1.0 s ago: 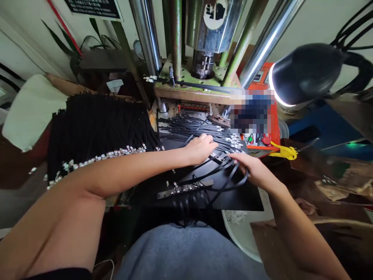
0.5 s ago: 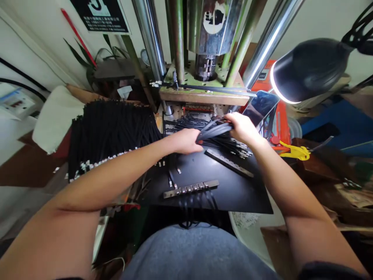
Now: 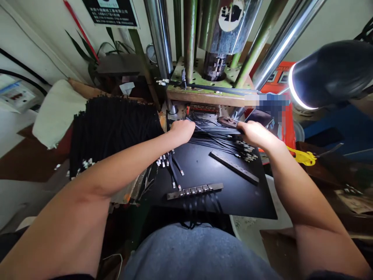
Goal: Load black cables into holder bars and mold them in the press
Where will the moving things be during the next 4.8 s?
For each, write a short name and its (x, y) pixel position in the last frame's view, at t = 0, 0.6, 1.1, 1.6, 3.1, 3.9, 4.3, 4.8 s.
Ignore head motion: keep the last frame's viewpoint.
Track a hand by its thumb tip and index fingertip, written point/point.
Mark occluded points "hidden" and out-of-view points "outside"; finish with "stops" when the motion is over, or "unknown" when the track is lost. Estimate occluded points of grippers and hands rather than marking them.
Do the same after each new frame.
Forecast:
slotted metal holder bar: (234, 167) (234, 167) (234, 167) (234, 167) (234, 167) (202, 194) stops
slotted metal holder bar: (195, 191) (200, 191) (204, 111) hidden hidden hidden hidden hidden
bunch of black cables: (214, 134) (225, 144) stops
bunch of black cables: (198, 208) (201, 211) (204, 142) (204, 149) (205, 145) stops
bunch of black cables: hidden hidden hidden hidden (172, 166) (168, 165) (158, 168) (117, 198)
left hand: (189, 133)/(190, 131) (172, 202)/(171, 199) unknown
right hand: (239, 133)/(236, 130) (224, 188)/(213, 186) (221, 100)/(218, 98) (209, 115)/(205, 109) (240, 221)/(239, 225) (206, 190)/(208, 189) (202, 174)/(200, 175) (232, 199)/(227, 196)

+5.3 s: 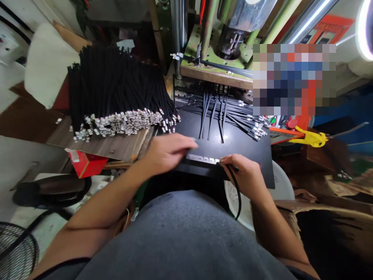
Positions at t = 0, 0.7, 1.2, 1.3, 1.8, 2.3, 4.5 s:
slotted metal holder bar: (207, 159) (202, 162) (203, 161) (200, 161) (199, 160) (195, 157) (194, 159)
bunch of black cables: (233, 185) (197, 181) (188, 186) (186, 184) (197, 179) (192, 174) (190, 179)
single black cable: hidden hidden (183, 125) (204, 128) (228, 194) (208, 176) hidden
left hand: (191, 153)/(200, 154) (195, 162)/(199, 164) (191, 164)/(196, 164) (190, 163)/(196, 165) (189, 162)/(193, 165) (181, 157)/(187, 160) unknown
right hand: (225, 164)/(221, 166) (210, 159)/(209, 158) (195, 136)/(190, 133) (238, 145)/(234, 145) (210, 165)/(208, 166) (208, 164)/(203, 167) (219, 162)/(217, 164)

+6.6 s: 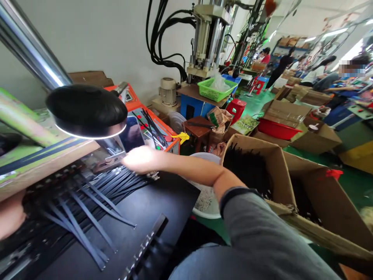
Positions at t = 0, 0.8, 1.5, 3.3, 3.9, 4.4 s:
slotted metal holder bar: (65, 185) (126, 213) (142, 211) stops
bunch of black cables: (87, 222) (127, 243) (134, 200) hidden (133, 184) (133, 184)
bunch of black cables: (156, 261) (156, 261) (156, 261) (112, 224) (93, 231) (93, 231)
right hand: (130, 162)/(133, 166) (154, 194)/(139, 191) (147, 184)/(124, 187) (71, 188)/(65, 184) (201, 221)/(201, 223) (196, 216)/(194, 218)

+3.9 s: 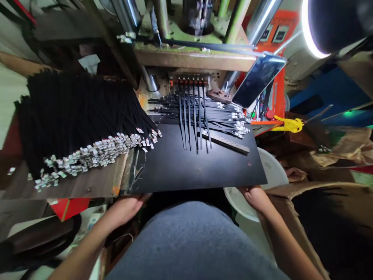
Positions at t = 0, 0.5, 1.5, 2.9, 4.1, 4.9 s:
left hand: (149, 199)/(147, 207) (150, 188)/(149, 200) (153, 183)/(158, 181) (156, 175)/(158, 171) stops
right hand: (238, 189)/(233, 190) (237, 183)/(231, 182) (241, 86)/(264, 90) (292, 73)/(304, 59) (246, 105)/(245, 102) (242, 104)/(239, 102)

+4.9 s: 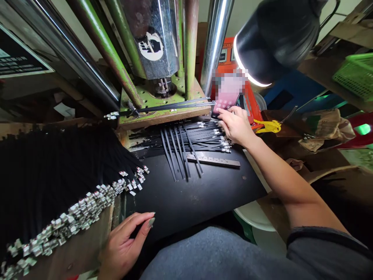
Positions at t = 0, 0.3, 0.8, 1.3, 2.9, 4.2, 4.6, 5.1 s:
slotted metal holder bar: (213, 161) (207, 159) (179, 215) (189, 213) (189, 229) (196, 214) (192, 226) (192, 226)
bunch of black cables: hidden hidden hidden (116, 162) (221, 241) (222, 230) (225, 237) (222, 238)
left hand: (150, 222)/(152, 217) (150, 221)/(154, 216) (158, 215)/(161, 205) (102, 184)/(106, 183) (160, 234)/(167, 226) (186, 217)/(193, 214) (180, 216)/(184, 204) unknown
right hand: (221, 122)/(219, 120) (217, 166)/(214, 161) (185, 206)/(183, 206) (120, 175)/(131, 172) (220, 215)/(214, 214) (215, 208)/(210, 210) (225, 204)/(214, 204) (264, 238)/(239, 197)

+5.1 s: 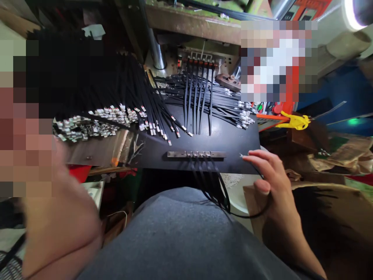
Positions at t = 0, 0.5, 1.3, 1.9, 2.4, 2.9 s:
slotted metal holder bar: (199, 59) (199, 59) (199, 59) (201, 56) (203, 54) (205, 65)
bunch of black cables: (198, 98) (198, 98) (198, 98) (194, 108) (193, 103) (192, 113)
bunch of black cables: (211, 184) (213, 182) (209, 179) (198, 175) stops
right hand: (258, 178)/(245, 152) (225, 159)/(220, 160) (218, 158)/(213, 153) unknown

